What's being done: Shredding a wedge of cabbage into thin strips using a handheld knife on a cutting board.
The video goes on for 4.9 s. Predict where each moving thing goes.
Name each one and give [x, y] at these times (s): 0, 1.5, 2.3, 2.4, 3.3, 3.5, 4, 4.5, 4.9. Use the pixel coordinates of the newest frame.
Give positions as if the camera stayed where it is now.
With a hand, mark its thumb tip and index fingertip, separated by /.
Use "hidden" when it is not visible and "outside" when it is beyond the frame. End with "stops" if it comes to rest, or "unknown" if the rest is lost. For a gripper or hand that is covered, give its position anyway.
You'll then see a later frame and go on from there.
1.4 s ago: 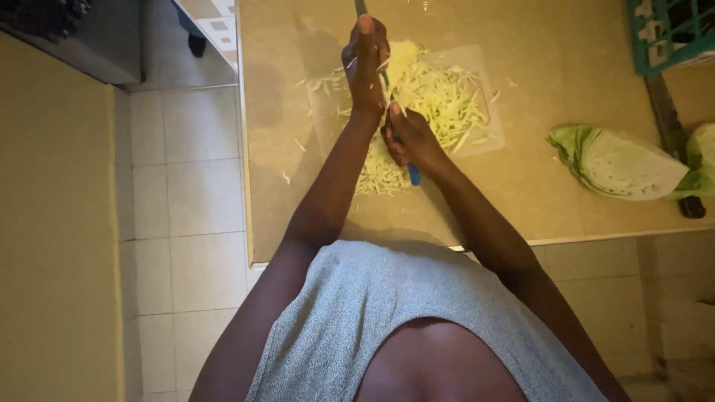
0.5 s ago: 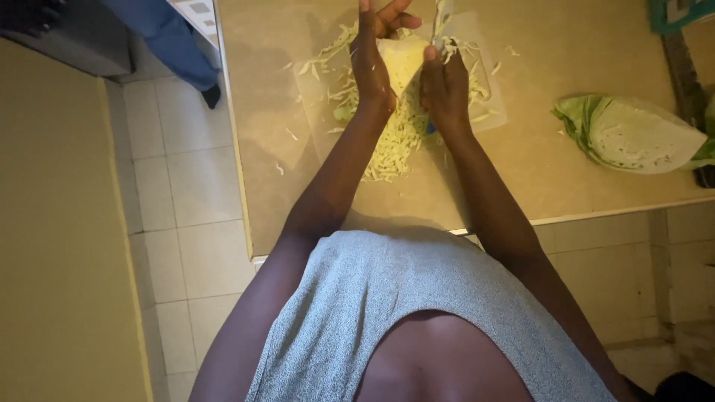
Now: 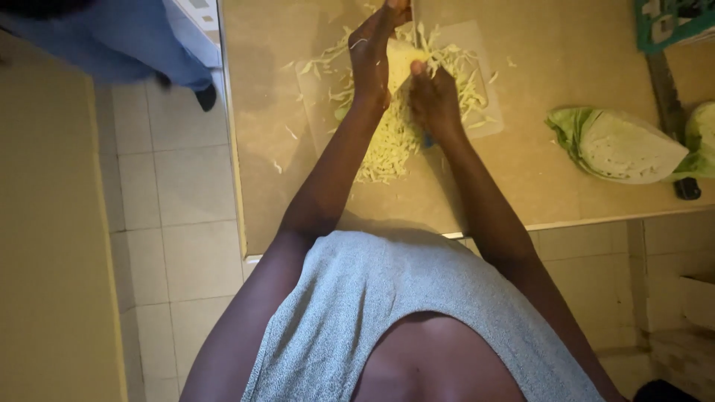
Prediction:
blue-handled kitchen knife: [418, 47] [378, 74] [389, 70] [384, 77] [388, 68] [437, 49] [447, 38] [434, 48] [410, 57]
small pale cabbage wedge: [401, 61] [390, 42] [403, 52] [398, 52] [398, 47] [401, 41] [401, 54] [406, 58] [399, 58]
left hand: [392, 8]/[409, 0] [368, 7]/[386, 28] [379, 6]/[388, 43] [376, 5]/[383, 45] [356, 8]/[366, 12] [375, 11]/outside [385, 15]/[407, 22] [392, 20]/[418, 30] [377, 17]/[387, 33]
right hand: [415, 61]/[423, 96] [388, 83]/[383, 108] [390, 84]/[381, 106] [387, 87]/[383, 117] [390, 79]/[392, 107] [415, 61]/[432, 54] [423, 58]/[432, 52] [431, 49]/[424, 75] [402, 76]/[405, 110]

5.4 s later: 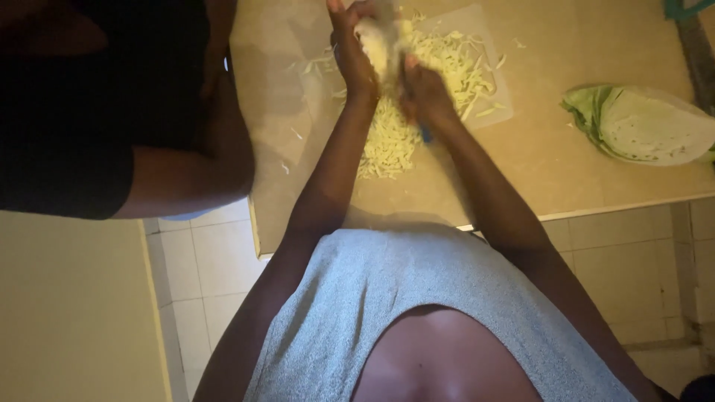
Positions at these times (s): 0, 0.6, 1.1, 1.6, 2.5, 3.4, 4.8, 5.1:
blue-handled kitchen knife: [398, 50] [423, 49] [369, 59] [445, 30] [413, 35] [405, 31] [387, 35] [413, 27]
small pale cabbage wedge: [378, 47] [393, 57] [387, 36] [400, 54] [389, 50] [401, 44] [377, 40] [388, 40]
left hand: [334, 7]/[375, 15] [370, 11]/[379, 41] [342, 6]/[360, 14] [359, 2]/[384, 38] [364, 4]/[380, 26] outside outside/[380, 39] outside
right hand: [410, 53]/[402, 95] [414, 51]/[409, 61] [387, 73]/[379, 97] [424, 44]/[430, 37] [406, 52]/[405, 43] [408, 48]/[416, 81] [391, 75]/[395, 102] [409, 46]/[410, 68]

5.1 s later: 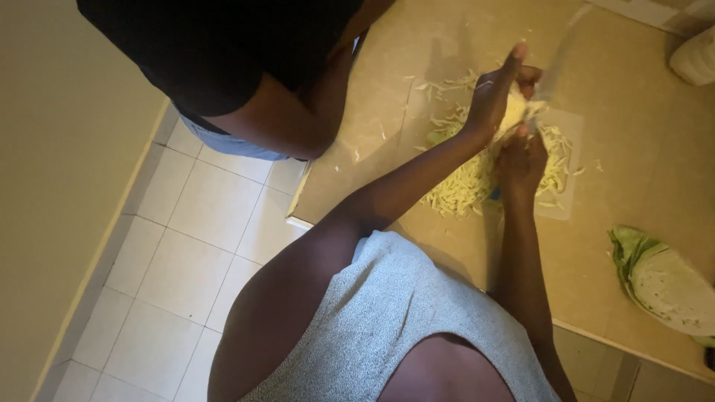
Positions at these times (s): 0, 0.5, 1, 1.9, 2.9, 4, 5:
blue-handled kitchen knife: [535, 112] [513, 112] [504, 112] [569, 128] [540, 133] [535, 133] [527, 140]
small pale cabbage wedge: [517, 111] [527, 111] [525, 110] [537, 112] [512, 125] [511, 116] [492, 123]
left hand: [520, 54]/[544, 81] [516, 56]/[538, 97] [500, 59]/[515, 103] [527, 96]/[544, 84] [520, 137]/[537, 110] [525, 127]/[534, 105] [510, 129]/[504, 102]
right hand: [525, 124]/[511, 141] [503, 132]/[486, 140] [505, 132]/[488, 153] [525, 131]/[546, 129] [527, 137]/[525, 142] [519, 131]/[520, 130] [512, 130]/[528, 111]

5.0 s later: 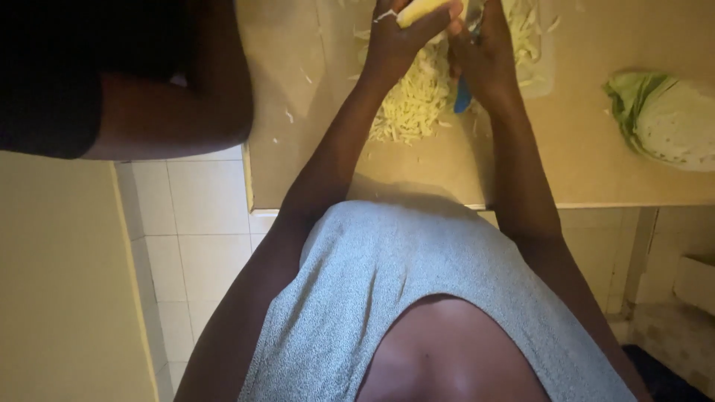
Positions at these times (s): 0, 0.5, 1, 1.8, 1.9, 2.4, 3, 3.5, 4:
blue-handled kitchen knife: [471, 20] [441, 6] [476, 12] [445, 0] outside [473, 7] outside [473, 12] outside
small pale cabbage wedge: [425, 10] [417, 2] [437, 2] outside [419, 0] [436, 1] [420, 0] [434, 2] outside
right hand: [447, 15]/outside [441, 20]/[440, 46] [443, 32]/[457, 9] [443, 20]/[438, 29] [447, 10]/[446, 44] [445, 23]/[455, 17] [444, 14]/[451, 53] [439, 29]/[451, 11] [440, 19]/[435, 19]

